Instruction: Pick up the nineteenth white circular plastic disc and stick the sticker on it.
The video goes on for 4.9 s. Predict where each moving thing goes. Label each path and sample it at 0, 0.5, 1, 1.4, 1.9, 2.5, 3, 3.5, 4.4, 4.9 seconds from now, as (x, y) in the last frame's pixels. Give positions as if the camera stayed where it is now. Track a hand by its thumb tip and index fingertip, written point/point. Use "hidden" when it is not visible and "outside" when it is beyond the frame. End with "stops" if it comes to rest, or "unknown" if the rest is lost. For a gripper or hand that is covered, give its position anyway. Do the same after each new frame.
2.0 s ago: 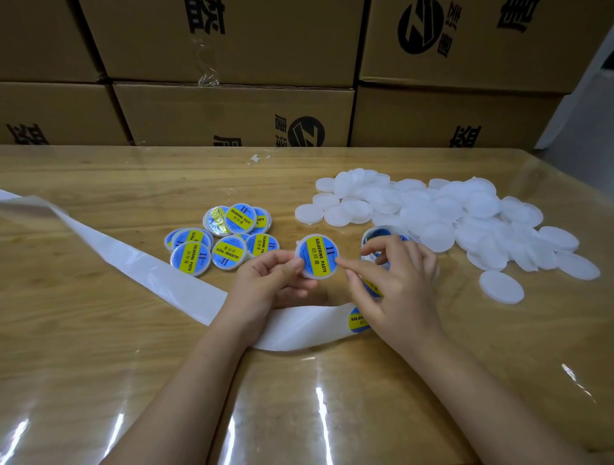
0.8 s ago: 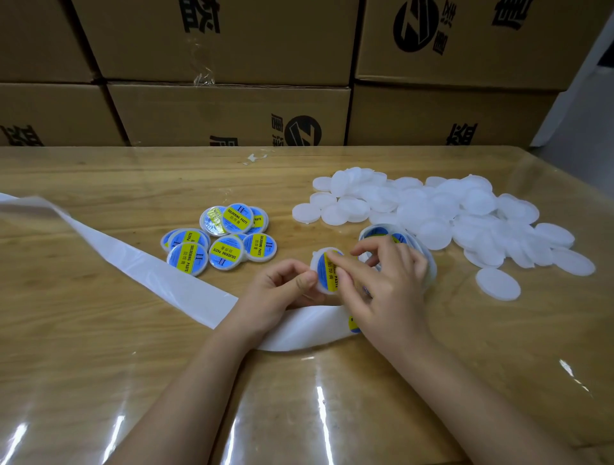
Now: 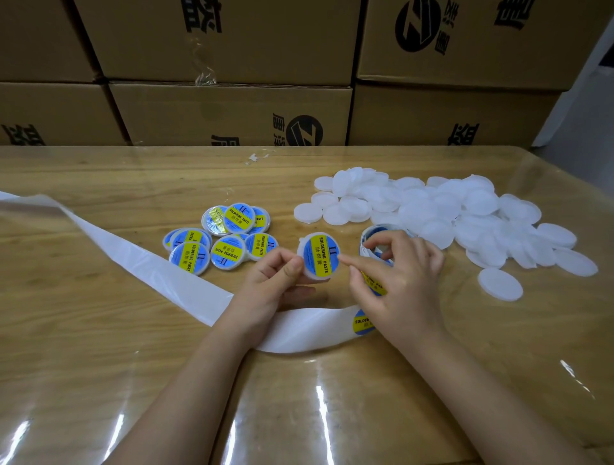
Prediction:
white plastic disc with label: (319, 256) (333, 278) (317, 259) (316, 255) (323, 264) (326, 274) (320, 277) (321, 281) (258, 250) (239, 242)
left hand: (301, 260)/(306, 270) (317, 275)/(318, 287) (300, 261)/(304, 273) (302, 259)/(304, 273) (312, 267)/(307, 279) (316, 284)/(315, 269) (311, 263)/(317, 276) (321, 277)/(323, 278) (255, 252)/(245, 232) (242, 257)/(237, 235)
right hand: (355, 260)/(340, 254) (348, 263)/(330, 250) (353, 265)/(336, 258) (327, 280)/(309, 271) (338, 270)/(325, 259) (326, 276)/(337, 244) (310, 296)/(326, 256) (325, 284)/(323, 255) (441, 231)/(424, 213) (431, 255)/(429, 231)

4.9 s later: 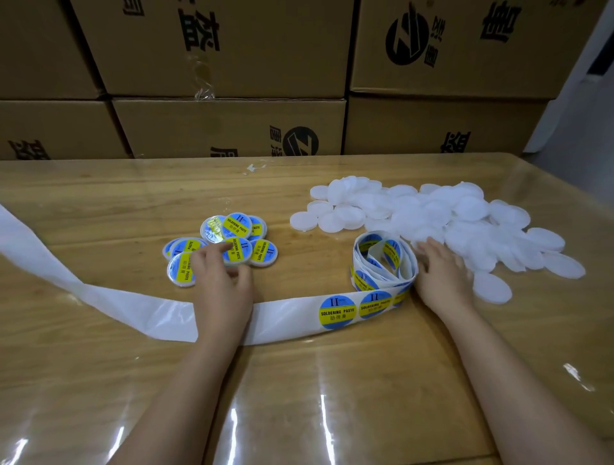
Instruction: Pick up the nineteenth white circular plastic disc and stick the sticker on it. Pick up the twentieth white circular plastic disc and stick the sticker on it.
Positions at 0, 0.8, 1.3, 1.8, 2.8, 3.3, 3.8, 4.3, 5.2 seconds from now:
white plastic disc with label: (236, 250) (233, 278) stops
white plastic disc: hidden (400, 224) (329, 282) (313, 273) (321, 272) (321, 273) (309, 265) (315, 267) (326, 274)
sticker roll with backing strip: (385, 262) (385, 262) (385, 262) (418, 259) (412, 271) stops
round blue and yellow sticker: (337, 312) (337, 312) (337, 312) (337, 312) (311, 320) (315, 327) (340, 309) (333, 272) (329, 279)
left hand: (239, 265)/(234, 244) (332, 294)/(330, 265) (323, 288)/(316, 281) (305, 277)/(295, 280) (313, 280)/(307, 293) (314, 283)/(308, 298) (301, 276)/(298, 285) (314, 279)/(320, 287) (318, 286)/(326, 287)
right hand: (422, 260)/(421, 237) (408, 236)/(404, 239) (348, 275)/(341, 268) (348, 280)/(357, 280) (326, 304)/(313, 294) (316, 306)/(312, 311) (335, 279)/(332, 279) (351, 264)/(349, 262) (344, 269)/(344, 269)

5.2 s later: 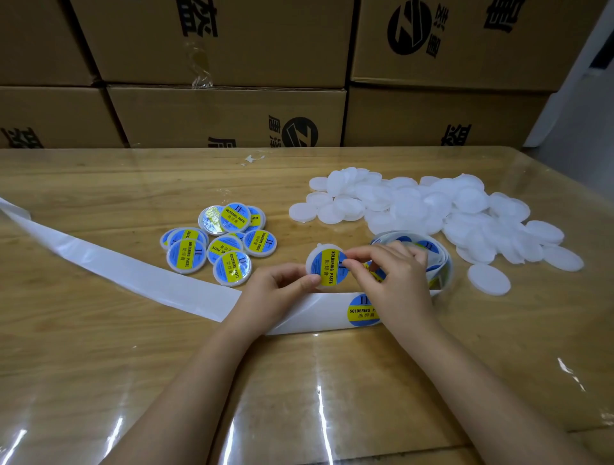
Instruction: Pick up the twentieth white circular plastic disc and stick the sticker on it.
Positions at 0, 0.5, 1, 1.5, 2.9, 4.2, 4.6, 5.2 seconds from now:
white plastic disc: (326, 264) (327, 266) (323, 265) (313, 251) (307, 247) (305, 256) (288, 269) (295, 280)
round blue and yellow sticker: (330, 267) (329, 267) (325, 265) (313, 251) (306, 246) (305, 256) (289, 269) (294, 280)
left hand: (318, 276)/(325, 277) (320, 277)/(326, 279) (316, 275)/(323, 281) (300, 259)/(314, 263) (299, 255)/(309, 256) (300, 258)/(302, 261) (283, 247)/(277, 273) (288, 247)/(290, 275)
right hand: (344, 259)/(344, 259) (344, 261)/(345, 260) (350, 258)/(342, 252) (344, 255)/(330, 236) (325, 249)/(313, 221) (300, 271)/(303, 235) (296, 272)/(282, 247) (296, 255)/(301, 277)

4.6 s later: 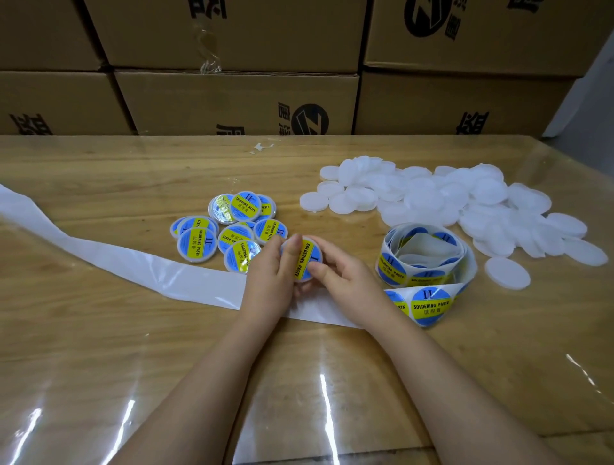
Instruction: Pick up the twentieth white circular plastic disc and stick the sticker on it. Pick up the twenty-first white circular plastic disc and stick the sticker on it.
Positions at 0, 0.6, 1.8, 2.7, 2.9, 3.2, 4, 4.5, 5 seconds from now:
white plastic disc: (302, 259) (309, 271) (309, 244) (298, 257) (309, 248) (276, 243) (271, 238) stops
sticker roll with backing strip: (424, 257) (424, 257) (424, 257) (424, 257) (424, 257) (424, 257) (424, 257) (424, 257) (406, 253)
round blue and yellow sticker: (303, 259) (309, 271) (309, 244) (299, 257) (309, 248) (276, 243) (271, 238) stops
left hand: (295, 236)/(289, 263) (301, 236)/(303, 265) (301, 239)/(299, 227) (280, 232)/(296, 240) (293, 240)/(299, 232) (266, 247)/(257, 222) (323, 258)/(321, 257) (346, 296)/(347, 278) (303, 293)/(316, 276)
right hand: (308, 262)/(295, 236) (310, 245)/(314, 268) (322, 245)/(306, 234) (302, 264)/(296, 246) (324, 247)/(322, 235) (327, 251)/(318, 244) (330, 256)/(315, 251) (357, 236)/(344, 226) (430, 237)/(412, 226)

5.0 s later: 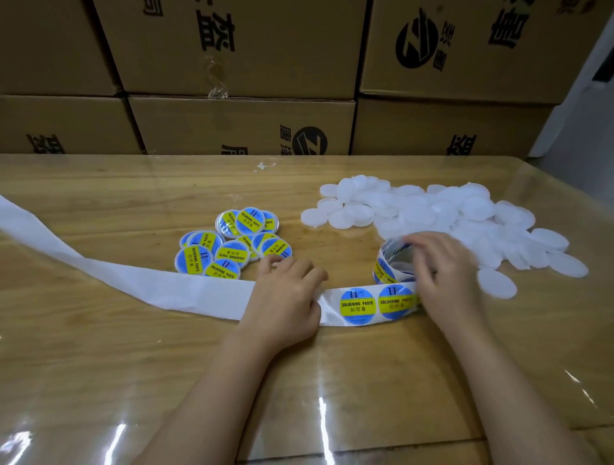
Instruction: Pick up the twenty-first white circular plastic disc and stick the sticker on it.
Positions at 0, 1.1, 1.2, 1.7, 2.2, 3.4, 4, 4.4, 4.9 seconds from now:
white plastic disc: (497, 283) (341, 276) (337, 276) (316, 261) (327, 270) (335, 271) (332, 268) (328, 259) (337, 263)
sticker roll with backing strip: (399, 264) (414, 263) stops
round blue and yellow sticker: (357, 306) (357, 306) (357, 306) (357, 306) (357, 306) (322, 320) (332, 318) (344, 303) (352, 265)
left hand: (306, 303)/(318, 286) (325, 260)/(323, 281) (325, 264)/(318, 283) (300, 251)/(296, 273) (319, 257)/(314, 277) (330, 268)/(322, 286) (325, 268)/(320, 283) (318, 265)/(316, 275) (329, 273)/(335, 274)
right hand: (422, 250)/(405, 240) (332, 293)/(340, 248) (329, 295)/(336, 249) (359, 280)/(348, 259) (340, 299)/(327, 283) (319, 316)/(312, 303) (327, 303)/(327, 303) (342, 285)/(342, 287) (363, 259)/(367, 260)

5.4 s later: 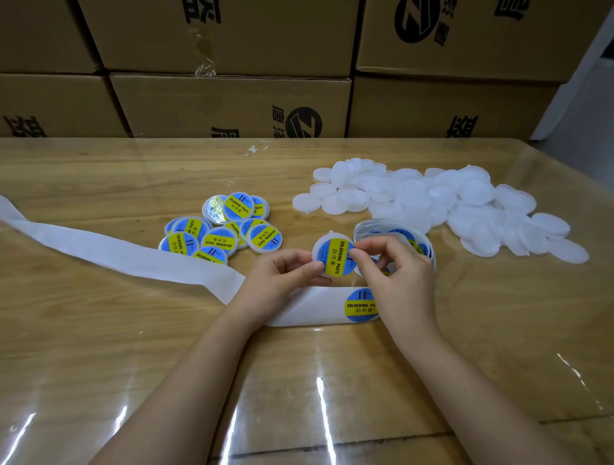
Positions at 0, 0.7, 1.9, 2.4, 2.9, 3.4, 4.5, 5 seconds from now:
white plastic disc: (332, 253) (333, 256) (326, 248) (325, 246) (332, 258) (316, 243) (330, 255) (328, 254)
round blue and yellow sticker: (337, 257) (337, 259) (328, 249) (326, 246) (332, 258) (316, 243) (331, 255) (329, 254)
left hand: (322, 264)/(330, 262) (324, 267)/(332, 263) (314, 257)/(319, 259) (312, 254)/(323, 259) (319, 264)/(328, 267) (304, 246)/(317, 259) (315, 259)/(324, 269) (313, 257)/(319, 269)
right hand: (351, 249)/(354, 250) (351, 250)/(352, 251) (363, 251)/(356, 229) (365, 257)/(346, 244) (344, 261)/(326, 239) (351, 264)/(326, 252) (342, 266)/(320, 248) (338, 265)/(315, 244)

